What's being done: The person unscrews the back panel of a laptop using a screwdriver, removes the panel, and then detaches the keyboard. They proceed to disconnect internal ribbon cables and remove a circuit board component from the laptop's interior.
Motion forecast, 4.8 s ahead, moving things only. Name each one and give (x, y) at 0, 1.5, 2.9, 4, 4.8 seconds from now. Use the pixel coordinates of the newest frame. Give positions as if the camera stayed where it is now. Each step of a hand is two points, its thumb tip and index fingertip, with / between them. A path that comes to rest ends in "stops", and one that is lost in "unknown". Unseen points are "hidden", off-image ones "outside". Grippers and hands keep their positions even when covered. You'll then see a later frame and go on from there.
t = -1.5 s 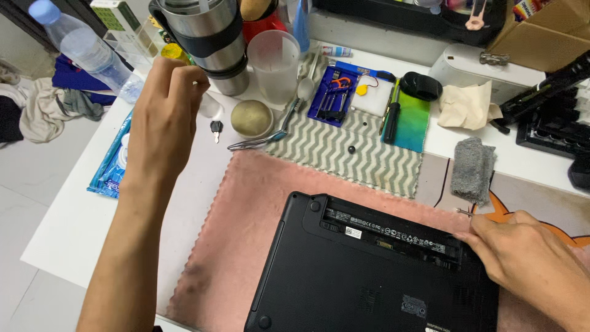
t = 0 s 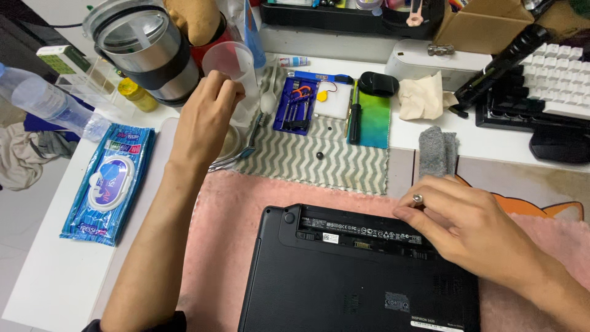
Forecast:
black Dell laptop: (361, 281) (361, 281) (357, 281) (361, 292) (359, 294)
silver precision screwdriver: (417, 200) hidden (295, 184) (312, 191) (302, 195)
left hand: (236, 96)/(234, 96) (263, 182)/(263, 182) (282, 205)/(284, 206) (284, 206)/(302, 204) (283, 206)/(300, 204)
right hand: (400, 213)/(413, 220) (309, 152)/(307, 170) (291, 185)/(287, 184) (308, 194)/(302, 193) (296, 207)/(297, 199)

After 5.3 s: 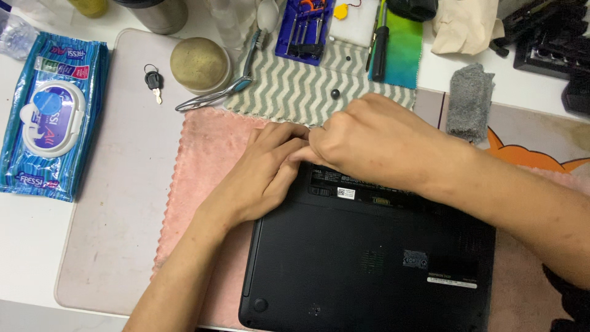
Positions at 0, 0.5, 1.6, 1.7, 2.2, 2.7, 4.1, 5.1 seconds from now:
black Dell laptop: (371, 251) (370, 249) (372, 248) (372, 248) (372, 249) (375, 249) (374, 247) (389, 258)
left hand: (300, 158)/(315, 158) (292, 157)/(319, 150) (279, 139)/(301, 146) (279, 139)/(299, 146) (278, 139)/(300, 146) (280, 138)/(303, 145) (282, 141)/(302, 152) (328, 193)/(331, 175)
right hand: (299, 162)/(345, 145) (344, 144)/(337, 149) (340, 143)/(316, 138) (333, 143)/(314, 135) (324, 145)/(305, 126) (334, 143)/(331, 149) (319, 164)/(316, 140) (457, 141)/(444, 128)

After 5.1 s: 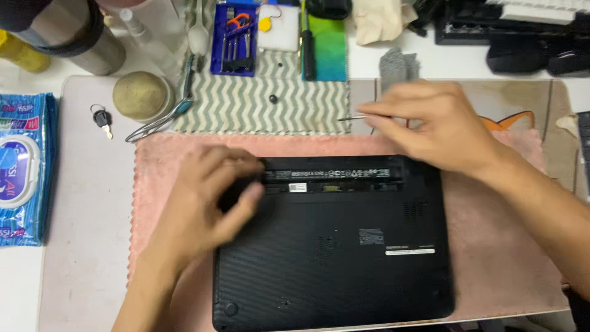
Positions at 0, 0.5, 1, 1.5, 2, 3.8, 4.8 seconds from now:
black Dell laptop: (330, 238) (331, 238) (337, 251) (339, 270) (338, 259) (361, 203) (370, 222)
silver precision screwdriver: (373, 116) (423, 122) (424, 131) stops
left hand: (262, 190)/(264, 173) (353, 325)/(379, 280) outside outside outside (363, 322)/outside unknown
right hand: (371, 121)/(358, 112) (430, 123)/(427, 118) (460, 225)/(446, 211) (424, 318)/(431, 265) outside/(399, 312) unknown

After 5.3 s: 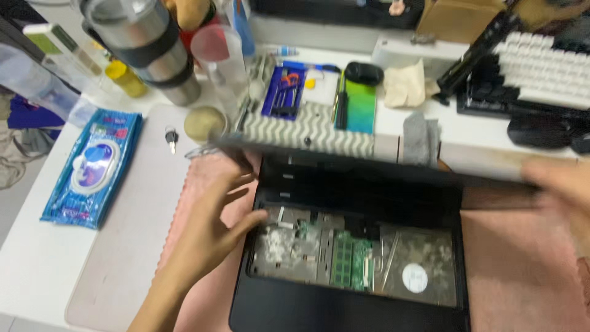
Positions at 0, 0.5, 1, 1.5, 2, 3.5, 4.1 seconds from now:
black Dell laptop: (355, 231) (376, 233) stops
black-handled screwdriver: (341, 105) (341, 105) (341, 105) (351, 124) (350, 119) (348, 113) (348, 113)
small black rounded case: (364, 73) (364, 73) (364, 73) (364, 73) (366, 77) (366, 97) (366, 97)
left hand: (263, 214)/(249, 163) (273, 206)/(286, 182) (267, 191)/(282, 182) (266, 193)/(281, 179) (262, 145)/(268, 124) (276, 140)/(276, 132) (276, 143)/(278, 129)
right hand: (492, 182)/(478, 157) (442, 136)/(426, 137) (348, 114)/(342, 114) (345, 105)/(341, 101) (336, 108)/(341, 93) (345, 144)/(337, 146) (338, 139)/(342, 145)

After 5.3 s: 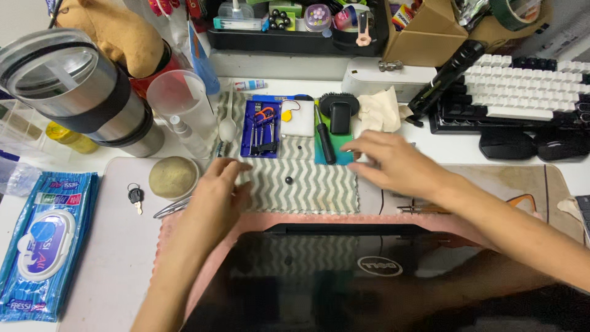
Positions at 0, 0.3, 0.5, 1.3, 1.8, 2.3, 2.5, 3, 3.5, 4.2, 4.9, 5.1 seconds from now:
black Dell laptop: (373, 277) (370, 281) (364, 295) (344, 266) stops
thin metal tweezers: hidden (451, 173) (453, 208) outside outside (425, 307) (425, 303) (421, 305) (418, 306) outside (401, 329) (397, 326)
left hand: (246, 188)/(250, 171) (226, 276)/(243, 241) (221, 283)/(245, 246) (224, 235)/(242, 248) (258, 270)/(247, 270) outside outside outside outside outside outside outside
right hand: (351, 165)/(341, 151) (465, 181)/(452, 176) (555, 244)/(538, 237) outside outside (411, 308)/(409, 303) (412, 304)/(409, 300) (406, 304)/(405, 300) (407, 305)/(403, 301) outside (391, 330)/(386, 326) (389, 323)/(379, 324)

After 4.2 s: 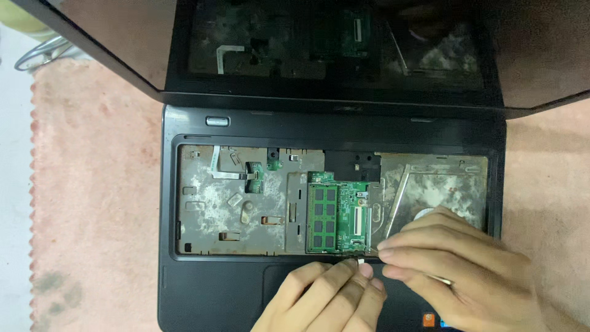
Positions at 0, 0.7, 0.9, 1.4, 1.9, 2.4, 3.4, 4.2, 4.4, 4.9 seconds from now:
thin metal tweezers: (426, 272) (405, 238) (402, 235) (385, 219) (381, 217) (375, 214) (384, 237) (374, 254) (368, 246) (361, 238)
left hand: (381, 285)/(379, 281) (389, 290)/(382, 284) (389, 296)/(388, 283) (381, 292)/(387, 291) (382, 298)/(386, 292) (378, 301)/(380, 294) (374, 297)/(378, 295) (382, 308)/(383, 299) (372, 328)/(379, 301) (361, 303)/(376, 300)
right hand: (382, 274)/(375, 256) (390, 239)/(384, 234) (391, 232)/(375, 232) (372, 215)/(386, 238) (371, 210)/(389, 252) (367, 209)/(375, 243) (371, 235)/(354, 237) (384, 261)/(375, 264) (388, 245)/(399, 261) (388, 236)/(404, 248)

